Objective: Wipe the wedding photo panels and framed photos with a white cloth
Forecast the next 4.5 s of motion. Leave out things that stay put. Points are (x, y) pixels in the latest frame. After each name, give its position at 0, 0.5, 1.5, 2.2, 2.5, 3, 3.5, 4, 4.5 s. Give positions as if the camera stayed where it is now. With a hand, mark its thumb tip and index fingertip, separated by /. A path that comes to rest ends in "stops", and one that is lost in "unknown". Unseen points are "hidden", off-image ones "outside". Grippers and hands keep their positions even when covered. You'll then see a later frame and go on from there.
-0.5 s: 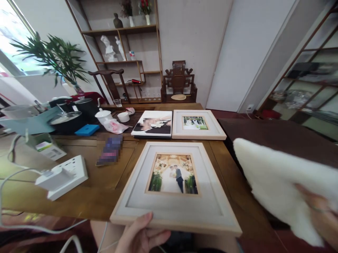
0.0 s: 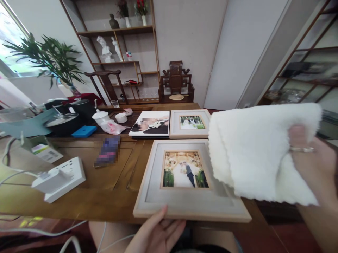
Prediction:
white cloth: (261, 151) (204, 176) (202, 177) (199, 179) (200, 179) (196, 178) (213, 162) (220, 155) (219, 154)
left hand: (170, 208)/(175, 199) (173, 206)/(176, 217) (179, 168)/(179, 168) (184, 164)/(183, 157) (178, 169)/(185, 155) (180, 169)/(180, 153) (173, 167)/(176, 152) (164, 172)/(166, 159) (164, 165)/(168, 155)
right hand: (283, 134)/(284, 132) (209, 159)/(200, 156) (213, 155)/(202, 158) (207, 162)/(200, 156) (207, 161)/(201, 154) (202, 170)/(204, 150) (217, 164)/(221, 145) (231, 173)/(217, 169) (222, 169)/(209, 162)

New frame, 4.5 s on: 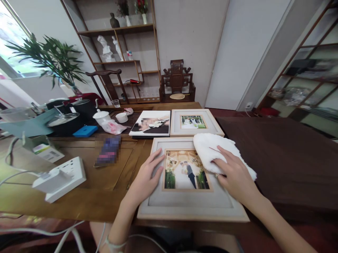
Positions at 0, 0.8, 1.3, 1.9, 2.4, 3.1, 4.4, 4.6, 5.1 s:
white cloth: (221, 155) (204, 142) (216, 169) (204, 138) (215, 200) (202, 156) (207, 203) (199, 165) (198, 163)
right hand: (223, 170)/(210, 163) (209, 156)/(194, 154) (225, 192)/(200, 188) (209, 153)/(191, 145) (231, 235)/(206, 240) (211, 176)/(186, 171) (228, 233)/(192, 239) (213, 190)/(184, 182) (208, 185)/(183, 183)

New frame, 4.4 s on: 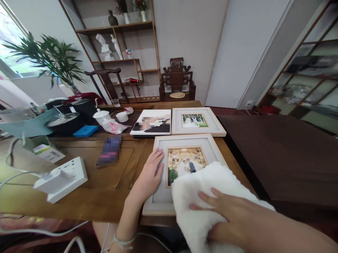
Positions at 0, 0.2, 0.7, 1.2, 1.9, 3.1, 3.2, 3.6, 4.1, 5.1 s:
white cloth: (211, 202) (202, 163) (201, 162) (198, 162) (205, 206) (193, 158) (187, 164) (216, 181) (198, 114) (200, 133)
right hand: (234, 232)/(196, 238) (216, 189)/(187, 181) (211, 183)/(186, 182) (209, 186)/(181, 178) outside (197, 181)/(175, 171) (185, 188)/(168, 180) (206, 207)/(198, 207) (202, 132)/(192, 129) (216, 144)/(202, 138)

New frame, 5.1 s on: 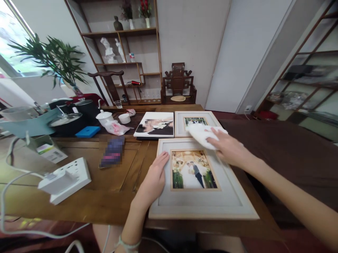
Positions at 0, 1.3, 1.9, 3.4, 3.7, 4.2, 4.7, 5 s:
white cloth: (205, 136) (214, 161) (209, 138) (214, 198) (204, 145) (218, 193) (203, 150) (199, 148)
right hand: (221, 147)/(207, 140) (227, 182)/(201, 176) (221, 151)/(198, 146) (232, 229)/(215, 241) (214, 161)/(193, 154) (228, 216)/(202, 219) (211, 167)/(184, 160) (204, 165)/(184, 162)

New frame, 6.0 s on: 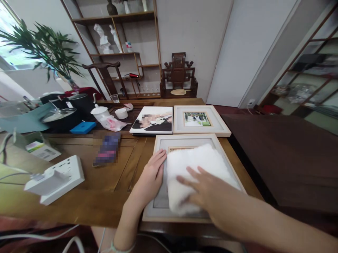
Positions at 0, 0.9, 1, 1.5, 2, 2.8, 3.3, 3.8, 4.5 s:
white cloth: (198, 177) (190, 184) (200, 180) (227, 121) (193, 139) (210, 141) (223, 177) (213, 135) (212, 144)
right hand: (206, 205)/(183, 201) (177, 211)/(168, 205) (199, 212)/(184, 209) (235, 132)/(220, 121) (201, 154)/(181, 153) (217, 158)/(197, 152) (250, 208)/(213, 192) (218, 151)/(200, 141) (218, 164)/(197, 149)

